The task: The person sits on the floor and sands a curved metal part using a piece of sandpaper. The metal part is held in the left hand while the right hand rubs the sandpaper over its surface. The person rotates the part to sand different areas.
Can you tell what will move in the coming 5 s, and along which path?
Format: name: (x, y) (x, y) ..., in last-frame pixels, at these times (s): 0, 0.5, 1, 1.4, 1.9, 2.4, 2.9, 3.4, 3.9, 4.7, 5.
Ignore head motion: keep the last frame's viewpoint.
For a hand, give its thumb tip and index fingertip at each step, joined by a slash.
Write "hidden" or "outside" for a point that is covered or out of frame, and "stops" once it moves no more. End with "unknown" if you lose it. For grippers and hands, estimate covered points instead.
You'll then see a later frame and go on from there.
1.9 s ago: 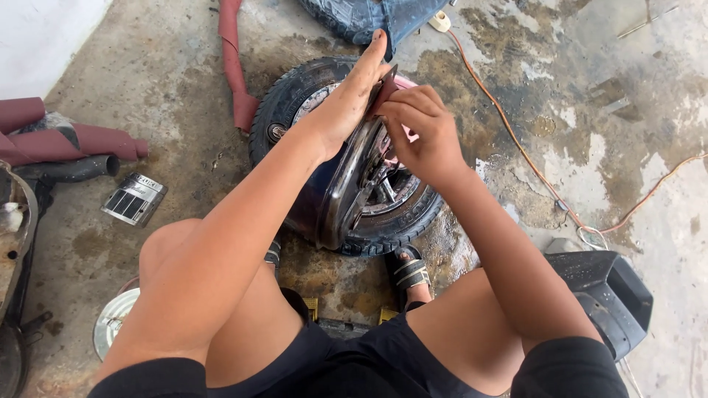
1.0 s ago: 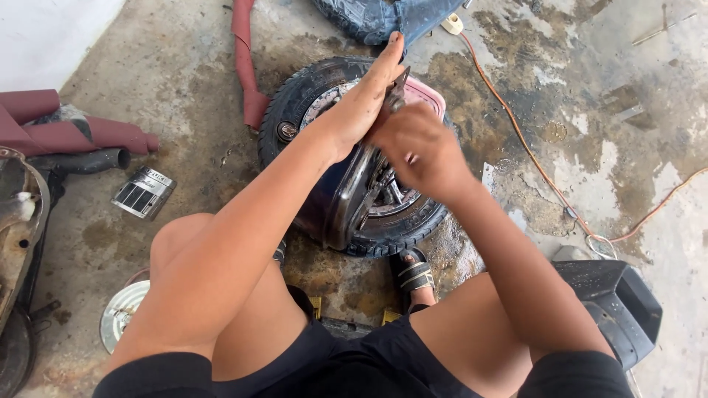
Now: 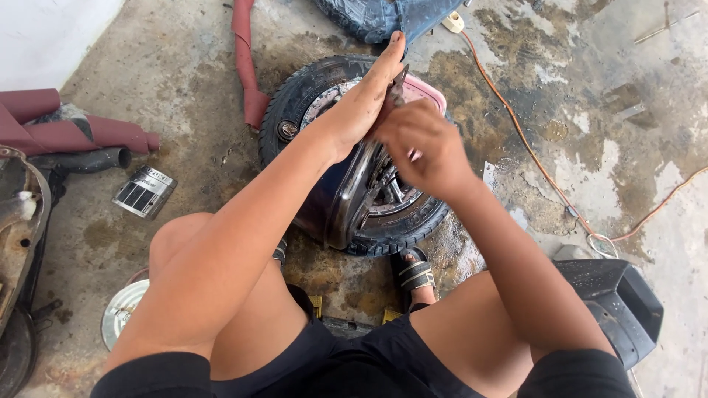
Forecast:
small piece of reddish-brown sandpaper: (383, 115) (388, 110) (390, 102) (375, 131) (379, 125) (387, 107) (436, 78) (428, 95) (417, 104) stops
left hand: (393, 46)/(403, 32) (397, 43)/(407, 41) (396, 43)/(404, 38) (393, 44)/(400, 32) (397, 40)/(405, 48) (392, 45)/(399, 39) (411, 59)/(412, 41) (395, 54)/(401, 40) (407, 59)/(410, 38) (402, 58)/(409, 43) (401, 57)/(411, 43)
right hand: (395, 134)/(379, 151) (394, 130)/(380, 142) (403, 120)/(385, 139) (396, 146)/(376, 166) (390, 142)/(371, 150) (410, 134)/(393, 160) (434, 89)/(427, 89) (427, 108)/(420, 105) (417, 112)/(411, 110) stops

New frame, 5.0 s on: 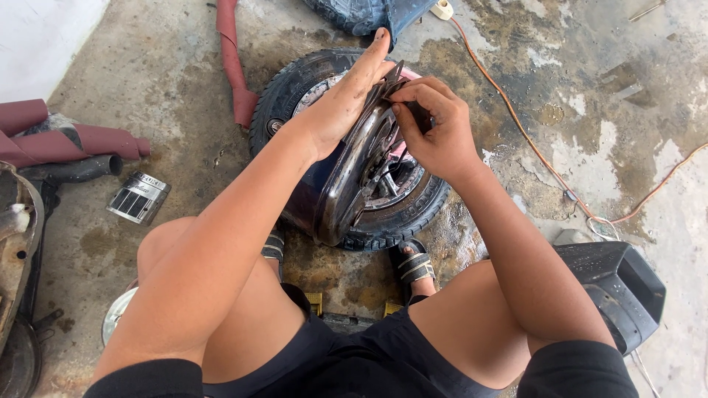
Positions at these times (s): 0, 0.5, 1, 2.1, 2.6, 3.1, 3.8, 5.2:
small piece of reddish-brown sandpaper: (400, 97) (399, 95) (414, 83) (384, 83) (382, 93) (395, 83) (430, 88) (397, 89)
left hand: (376, 47)/(390, 32) (375, 45)/(388, 39) (369, 43)/(380, 34) (372, 33)/(387, 36) (379, 41)/(390, 31) (376, 40)/(388, 37) (351, 37)/(391, 59) (397, 43)/(383, 44)
right hand: (398, 103)/(392, 102) (398, 103)/(391, 102) (420, 108)/(418, 82) (402, 103)/(377, 105) (402, 117)/(377, 114) (403, 98)/(393, 92) (423, 102)/(426, 92) (379, 108)/(382, 79)

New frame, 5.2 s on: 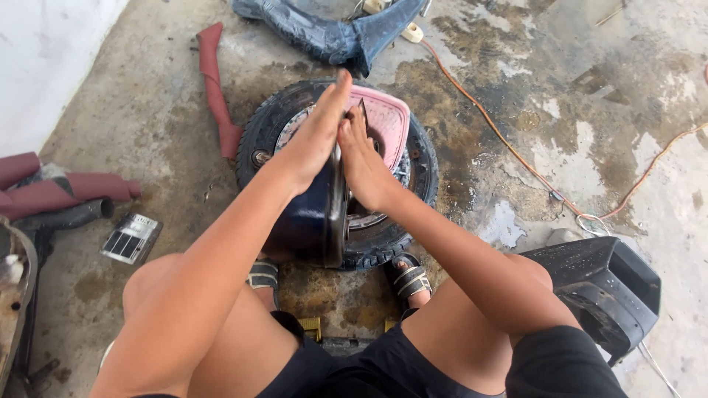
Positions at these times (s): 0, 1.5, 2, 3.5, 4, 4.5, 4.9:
dark curved metal tank: (314, 206) (322, 207) (327, 206) (323, 197) (326, 197) (331, 202) (320, 201)
small piece of reddish-brown sandpaper: (360, 114) (374, 122) (368, 106) (379, 118) (378, 114) (389, 104) (368, 126)
left hand: (344, 76)/(343, 75) (363, 143)/(369, 107) (375, 111)/(378, 100) (348, 143)/(358, 128) (355, 138)/(363, 121) (367, 129)/(376, 139) (368, 118)/(373, 105)
right hand: (342, 132)/(347, 105) (361, 128)/(350, 111) (382, 106)/(350, 95) (369, 148)/(373, 124) (369, 145)/(372, 119) (382, 120)/(363, 102) (362, 167)/(359, 131)

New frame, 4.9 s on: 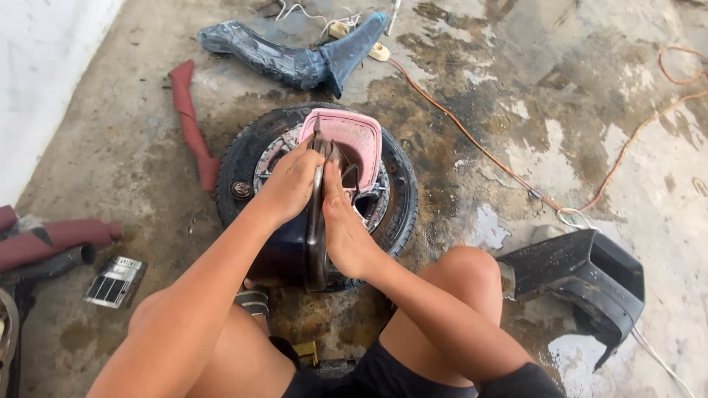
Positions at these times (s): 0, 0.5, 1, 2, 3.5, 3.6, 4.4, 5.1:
small piece of reddish-brown sandpaper: (334, 157) (342, 153) (341, 162) (350, 146) (353, 155) (352, 155) (348, 154) (341, 146)
left hand: (333, 150)/(340, 134) (339, 150)/(350, 126) (333, 152)/(344, 146) (327, 168)/(319, 137) (307, 167)/(323, 160) (308, 167)/(326, 157) (301, 166)/(322, 157) (313, 163)/(332, 151)
right hand: (330, 197)/(327, 160) (334, 195)/(332, 160) (346, 202)/(333, 168) (353, 173)/(347, 146) (370, 148)/(362, 154) (368, 144)/(362, 154) (359, 148)/(351, 155) (349, 154)/(339, 147)

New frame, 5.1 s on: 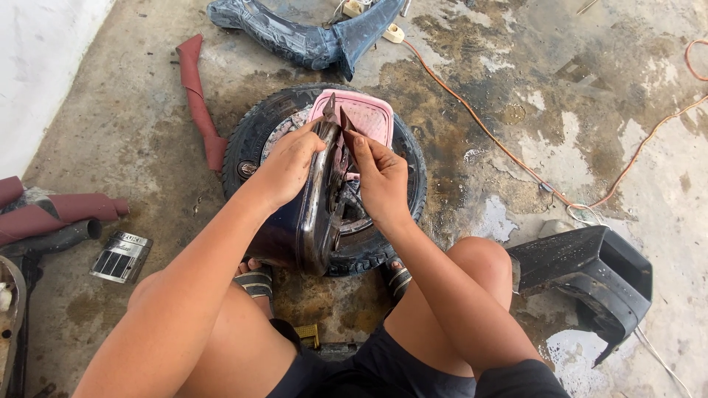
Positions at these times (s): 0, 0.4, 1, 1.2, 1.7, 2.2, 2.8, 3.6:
small piece of reddish-brown sandpaper: (348, 128) (351, 129) (355, 127) (355, 119) (348, 111) (344, 112) (350, 121) (365, 133)
left hand: (318, 146)/(338, 135) (317, 146)/(335, 133) (333, 150)/(332, 148) (334, 148)/(334, 143) (331, 125)/(335, 121) (321, 126)/(323, 119) (316, 119)/(326, 111) (341, 129)/(341, 149)
right hand: (356, 137)/(346, 129) (350, 149)/(342, 134) (330, 176)/(339, 140) (332, 166)/(343, 124) (318, 166)/(333, 118) (312, 167)/(329, 120) (318, 176)/(328, 128) (346, 158)/(351, 133)

